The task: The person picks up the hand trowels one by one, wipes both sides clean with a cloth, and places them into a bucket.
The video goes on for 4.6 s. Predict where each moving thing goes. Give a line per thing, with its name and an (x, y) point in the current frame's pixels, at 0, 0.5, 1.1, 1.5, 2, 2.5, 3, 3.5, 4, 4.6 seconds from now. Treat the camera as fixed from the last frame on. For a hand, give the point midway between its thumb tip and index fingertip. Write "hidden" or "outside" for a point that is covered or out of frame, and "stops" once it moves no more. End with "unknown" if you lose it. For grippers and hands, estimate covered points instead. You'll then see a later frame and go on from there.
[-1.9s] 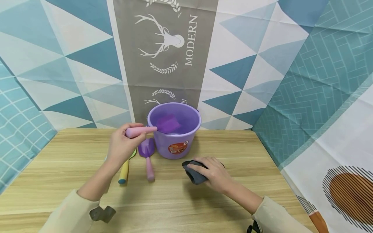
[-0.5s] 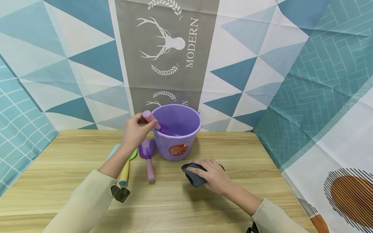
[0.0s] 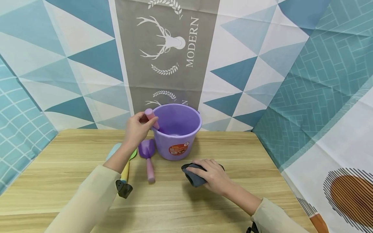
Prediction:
left hand: (150, 118) (151, 115) (152, 113) (152, 115) (152, 116) (152, 117) (153, 118) (154, 119) (150, 119) (138, 121)

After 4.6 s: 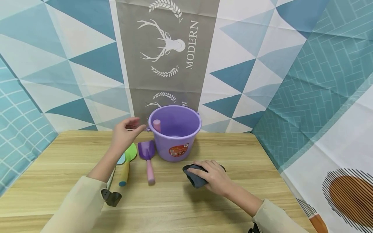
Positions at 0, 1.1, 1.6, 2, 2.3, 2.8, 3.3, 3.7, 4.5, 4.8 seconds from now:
light blue trowel: (121, 160) (121, 160) (121, 160) (121, 160) (121, 160) (121, 160) (115, 168) (114, 169) (113, 168) (111, 166)
left hand: (138, 123) (116, 142) (108, 154) (106, 162) (104, 167) (105, 173) (104, 175) (103, 176) (101, 173) (98, 173)

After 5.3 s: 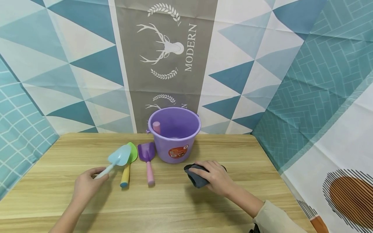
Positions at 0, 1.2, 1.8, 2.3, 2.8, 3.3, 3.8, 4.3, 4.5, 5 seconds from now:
light blue trowel: (112, 165) (130, 168) (140, 172) (146, 173) (151, 174) (157, 177) (162, 177) stops
dark grey cloth: (199, 176) (199, 174) (199, 174) (198, 173) (196, 172) (192, 171) (187, 170) (183, 171) stops
left hand: (101, 173) (117, 178) (126, 180) (130, 181) (135, 183) (143, 184) (149, 184) stops
right hand: (191, 176) (191, 174) (191, 173) (190, 173) (187, 172) (182, 173) (176, 174) (170, 170) (168, 169) (166, 170)

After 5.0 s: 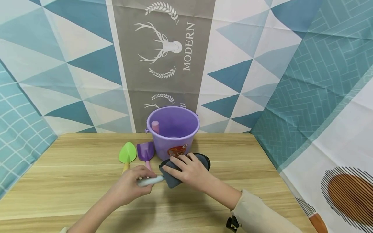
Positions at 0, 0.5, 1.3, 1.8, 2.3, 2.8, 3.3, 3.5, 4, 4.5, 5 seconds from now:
light blue trowel: (161, 178) (161, 178) (163, 178) (165, 178) (161, 176) (159, 174) (161, 174) (162, 173) (161, 172) (158, 172) (159, 170)
dark grey cloth: (179, 172) (179, 172) (183, 172) (185, 171) (191, 169) (191, 168) (185, 172) (185, 172) (190, 169) (194, 167) (189, 170)
left hand: (150, 185) (150, 184) (152, 184) (152, 184) (147, 183) (145, 182) (148, 182) (149, 181) (147, 181) stops
right hand: (164, 169) (164, 170) (167, 173) (170, 171) (178, 168) (178, 167) (170, 171) (169, 171) (175, 168) (180, 167) (174, 168)

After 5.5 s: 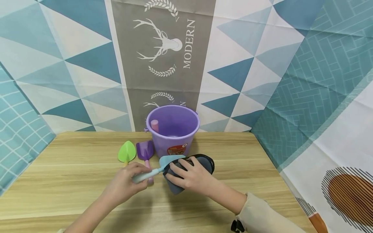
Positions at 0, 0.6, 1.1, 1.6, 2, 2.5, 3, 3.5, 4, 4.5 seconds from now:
light blue trowel: (160, 170) (159, 171) (157, 172) (156, 170) (156, 166) (160, 164) (163, 161) stops
dark grey cloth: (182, 175) (187, 173) (192, 167) (196, 158) (199, 159) (195, 165) (189, 173) (190, 171) (191, 163) (186, 172)
left hand: (146, 179) (145, 180) (142, 180) (140, 180) (141, 177) (145, 174) (149, 172) stops
right hand: (167, 176) (171, 173) (178, 168) (189, 158) (190, 153) (186, 151) (179, 158) (182, 157) (186, 150) (178, 157)

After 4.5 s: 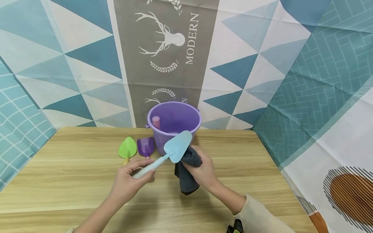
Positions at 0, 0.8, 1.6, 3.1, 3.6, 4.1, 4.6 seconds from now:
light blue trowel: (164, 157) (162, 158) (166, 160) (168, 162) (165, 156) (161, 152) (159, 147)
dark grey cloth: (188, 170) (193, 161) (186, 172) (188, 171) (185, 171) stops
left hand: (149, 169) (147, 168) (150, 171) (152, 171) (150, 166) (145, 163) (143, 157)
right hand: (180, 155) (187, 148) (178, 158) (181, 155) (175, 164) (175, 166) (176, 170)

